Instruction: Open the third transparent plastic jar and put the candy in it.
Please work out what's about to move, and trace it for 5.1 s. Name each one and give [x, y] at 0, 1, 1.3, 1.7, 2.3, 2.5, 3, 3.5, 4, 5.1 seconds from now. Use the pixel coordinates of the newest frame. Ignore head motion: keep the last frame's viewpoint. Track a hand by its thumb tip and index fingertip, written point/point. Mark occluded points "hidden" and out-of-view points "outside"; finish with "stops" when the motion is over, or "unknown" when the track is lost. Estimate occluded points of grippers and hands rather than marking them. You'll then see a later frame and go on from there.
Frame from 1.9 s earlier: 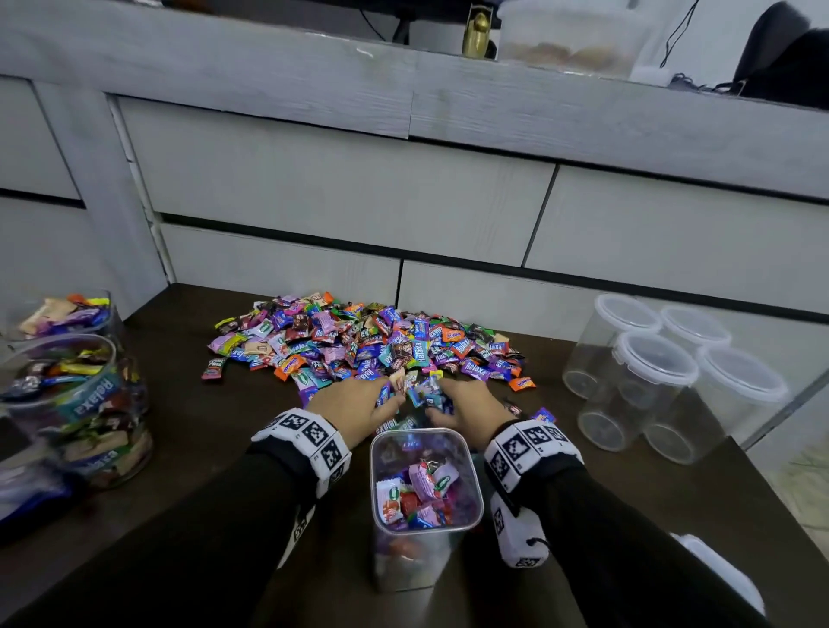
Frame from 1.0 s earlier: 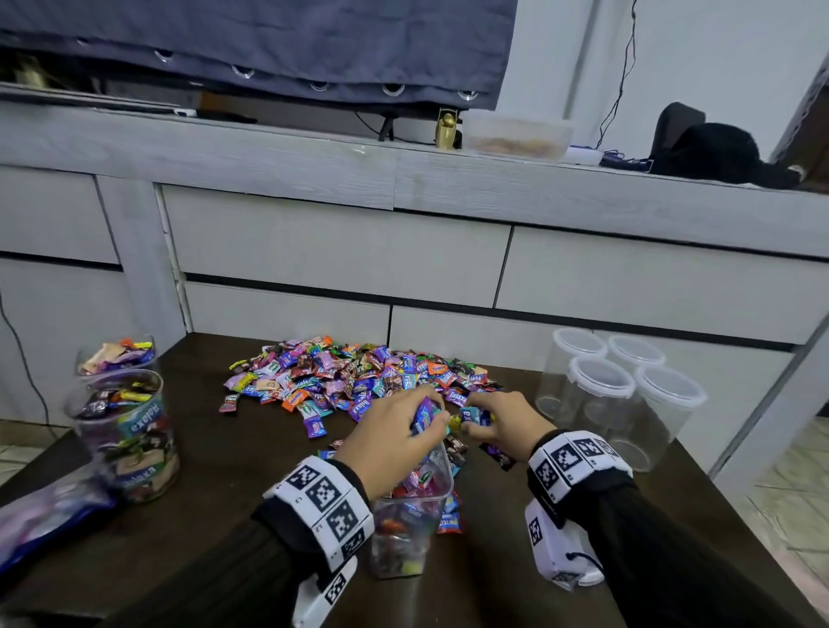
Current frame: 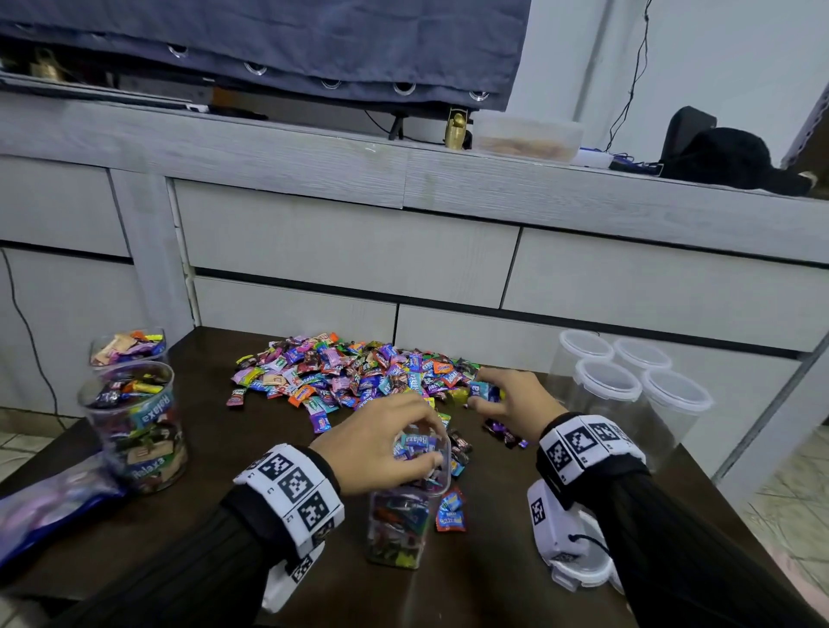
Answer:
square clear plastic jar: [404, 502] [409, 502] [411, 499] [411, 497] [410, 496] [412, 493] [410, 491] [408, 488] [409, 484] [415, 484]
handful of wrapped candies: [482, 390] [407, 421] [406, 438] [411, 454] [411, 454] [411, 454] [411, 454] [411, 454] [411, 454] hidden
few blue wrapped candies: [451, 511] [451, 511] [451, 511] [451, 511] [451, 511] [451, 511] [456, 481] [460, 453] [464, 426] [412, 448]
left hand: [444, 457]/[446, 432] [431, 493]/[417, 393] [433, 488]/[419, 410] [431, 490]/[418, 406] [429, 497]/[416, 413] [428, 502]/[415, 425] [423, 499]/[413, 434] [421, 494]/[411, 428] [422, 493]/[410, 432] [430, 493]/[418, 424]
right hand: [466, 395]/[469, 386] [385, 454]/[390, 414] [380, 411]/[396, 415] [404, 414]/[398, 415] [424, 433]/[404, 445] [465, 406]/[459, 389] [431, 527]/[440, 430] [412, 487]/[406, 474] [460, 439]/[459, 424] [419, 447]/[409, 416]

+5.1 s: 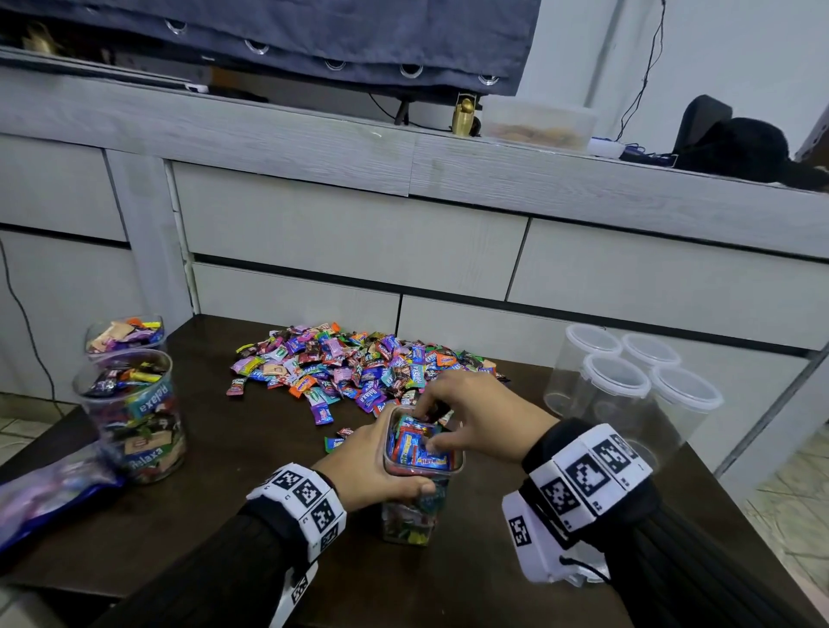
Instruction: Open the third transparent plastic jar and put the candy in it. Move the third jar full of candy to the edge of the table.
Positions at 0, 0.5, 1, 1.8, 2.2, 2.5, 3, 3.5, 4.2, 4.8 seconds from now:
square clear plastic jar: [418, 479] [416, 481] [419, 487] [207, 486] [168, 473] [173, 461] [169, 444] stops
round clear plastic jar: [601, 401] [601, 401] [601, 401] [601, 401] [601, 401] [601, 401] [593, 414] [550, 441] [401, 502] [409, 494]
round white plastic lid: [617, 374] [617, 374] [617, 374] [617, 374] [617, 374] [617, 374] [611, 375] [561, 399] [409, 451] [418, 445]
few blue wrapped candies: [418, 444] [404, 449] [436, 457] hidden hidden hidden [151, 413] stops
left hand: [435, 490]/[423, 419] [435, 488]/[421, 421] [469, 500]/[469, 399] [256, 463]/[265, 386] [213, 445]/[225, 368] [223, 430]/[223, 364] [354, 490]/[350, 450] [365, 527]/[359, 470] [414, 520]/[416, 421] [415, 514]/[420, 424]
right hand: [424, 443]/[414, 410] [413, 446]/[403, 434] [476, 464]/[476, 448] [468, 504]/[474, 465] [468, 506]/[472, 464] [473, 494]/[478, 470] [582, 403]/[608, 369] [540, 422]/[561, 378] [398, 500]/[405, 431] [428, 396]/[453, 432]

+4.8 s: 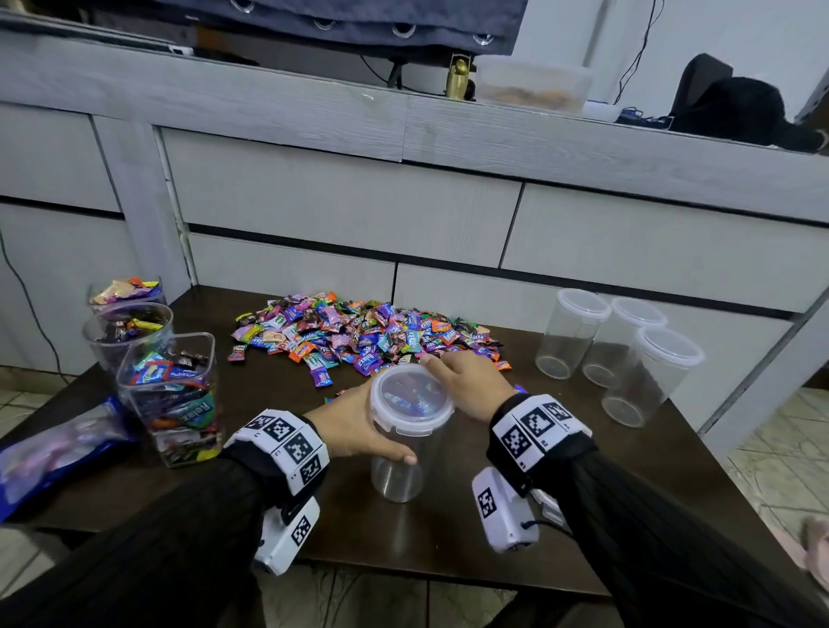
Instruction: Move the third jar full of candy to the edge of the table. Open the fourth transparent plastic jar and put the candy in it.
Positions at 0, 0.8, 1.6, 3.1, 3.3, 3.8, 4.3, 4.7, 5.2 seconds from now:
round clear plastic jar: [404, 443] [414, 436] [415, 430] [411, 424] [412, 422] [411, 427] [419, 437] [417, 449] [420, 445]
round white plastic lid: [412, 398] [423, 392] [424, 385] [421, 380] [421, 377] [415, 379] [549, 414] [559, 474] hidden
left hand: [411, 461]/[415, 381] [428, 452]/[424, 375] [430, 443]/[421, 366] [432, 435]/[407, 367] [431, 432]/[406, 362] [434, 442]/[400, 359] [438, 458]/[413, 384] [428, 473]/[414, 391] [339, 362]/[298, 344]
right hand: [422, 354]/[446, 386] [402, 376]/[441, 389] [426, 370]/[454, 404] [435, 380]/[455, 407] [438, 376]/[462, 401] [388, 410]/[399, 347] [524, 437]/[544, 381] [526, 493]/[547, 420] [444, 404]/[494, 364]

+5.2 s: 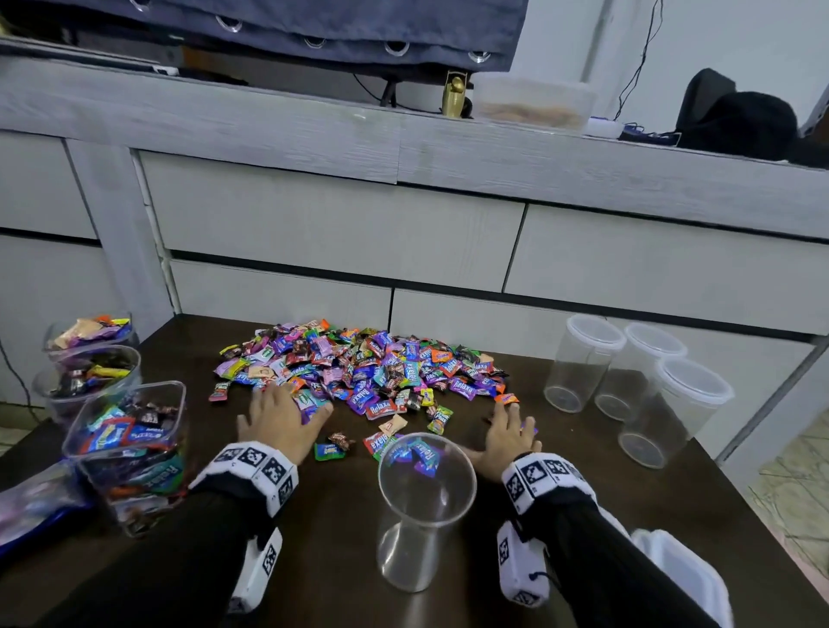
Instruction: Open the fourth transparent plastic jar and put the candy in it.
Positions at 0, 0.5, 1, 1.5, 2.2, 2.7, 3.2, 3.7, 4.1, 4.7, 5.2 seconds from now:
round clear plastic jar: [420, 513] [420, 513] [420, 513] [420, 513] [420, 513] [420, 513] [420, 513] [420, 513] [420, 513] [420, 513] [421, 488]
handful of wrapped candies: hidden hidden hidden [370, 389] [374, 383] [434, 355] [456, 411] [466, 416] [451, 447] [416, 534] [410, 536]
handful of wrapped candies: hidden hidden hidden [430, 396] [472, 386] [478, 376] [483, 384] [489, 386] [485, 386] [486, 388] [447, 376]
left hand: [330, 404]/[285, 382] [323, 360]/[278, 345] [390, 406]/[368, 364] [369, 399]/[361, 371] [388, 392]/[373, 375] [455, 360]/[442, 352] [476, 423]/[467, 394] [471, 428]/[467, 403] [441, 443]/[454, 417] [452, 466]/[451, 445] [446, 516]/[428, 395]
right hand: [447, 448]/[501, 399] [444, 387]/[483, 358] [389, 418]/[415, 371] [430, 400]/[423, 387] [459, 392]/[457, 389] [460, 387]/[460, 380] [466, 409]/[463, 392] [469, 406]/[470, 395] [472, 399]/[468, 392] [470, 403]/[466, 394] [429, 381]/[426, 372]

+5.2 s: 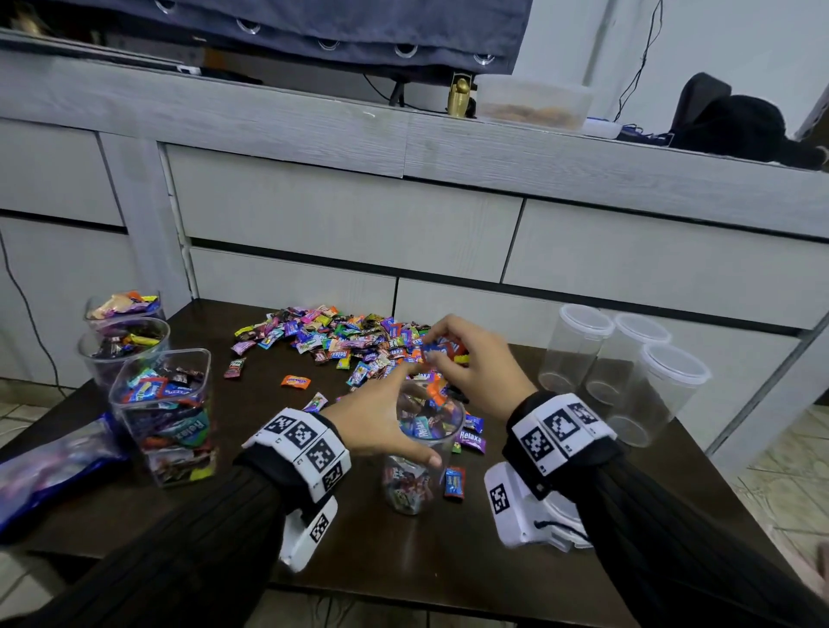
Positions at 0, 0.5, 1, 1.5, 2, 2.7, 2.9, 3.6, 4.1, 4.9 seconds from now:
handful of wrapped candies: [446, 354] [413, 393] [409, 479] [409, 483] [416, 476] stops
handful of wrapped candies: hidden hidden hidden hidden hidden hidden hidden [370, 373] [386, 334] [451, 340]
handful of wrapped candies: hidden hidden hidden hidden hidden hidden hidden [442, 383] [477, 366] [484, 361]
left hand: [440, 466]/[427, 367] [435, 458]/[427, 383] [437, 455]/[427, 388] [433, 467]/[424, 396] [364, 370]/[358, 361] [395, 432]/[377, 367] [391, 422]/[391, 362] [379, 377]/[362, 365] [406, 338]/[383, 316] [470, 346]/[455, 336]
right hand: [427, 350]/[425, 343] [400, 399]/[399, 380] [411, 417]/[397, 408] [446, 407]/[433, 409] [461, 437]/[479, 384] [401, 422]/[423, 362] [399, 421]/[403, 365] [436, 392]/[435, 382] [467, 375]/[468, 365] [469, 370]/[469, 358]

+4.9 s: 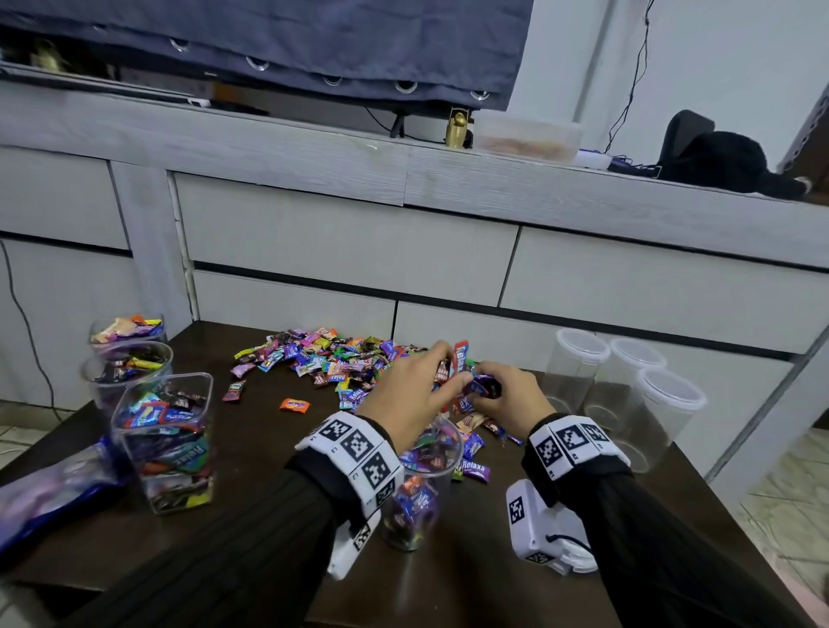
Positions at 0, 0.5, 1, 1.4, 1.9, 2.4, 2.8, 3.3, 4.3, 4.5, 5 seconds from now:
handful of wrapped candies: [451, 366] [445, 406] [439, 435] [419, 474] hidden hidden hidden hidden hidden hidden hidden
handful of wrapped candies: [483, 386] [487, 387] [487, 385] [483, 362] [439, 378] [420, 421] [407, 434] [418, 464] [416, 493] stops
bunch of wrapped candies: hidden hidden hidden hidden hidden hidden hidden [377, 402] [383, 416] [385, 416] [396, 420]
left hand: [469, 371]/[455, 362] [462, 414]/[453, 390] [446, 447]/[451, 423] [461, 423]/[448, 402] [441, 481]/[418, 414] [435, 477]/[423, 408] [429, 480]/[422, 408] [427, 494]/[420, 422] [359, 448]/[336, 390] [380, 449]/[375, 390] [381, 426]/[381, 406]
right hand: [468, 395]/[468, 382] [471, 394]/[471, 386] [471, 394]/[471, 386] [468, 370]/[471, 364] [420, 380]/[425, 373] [414, 431]/[408, 410] [412, 447]/[394, 424] [429, 397]/[417, 398] [409, 450]/[434, 389] [399, 445]/[398, 386] [407, 430]/[400, 407]

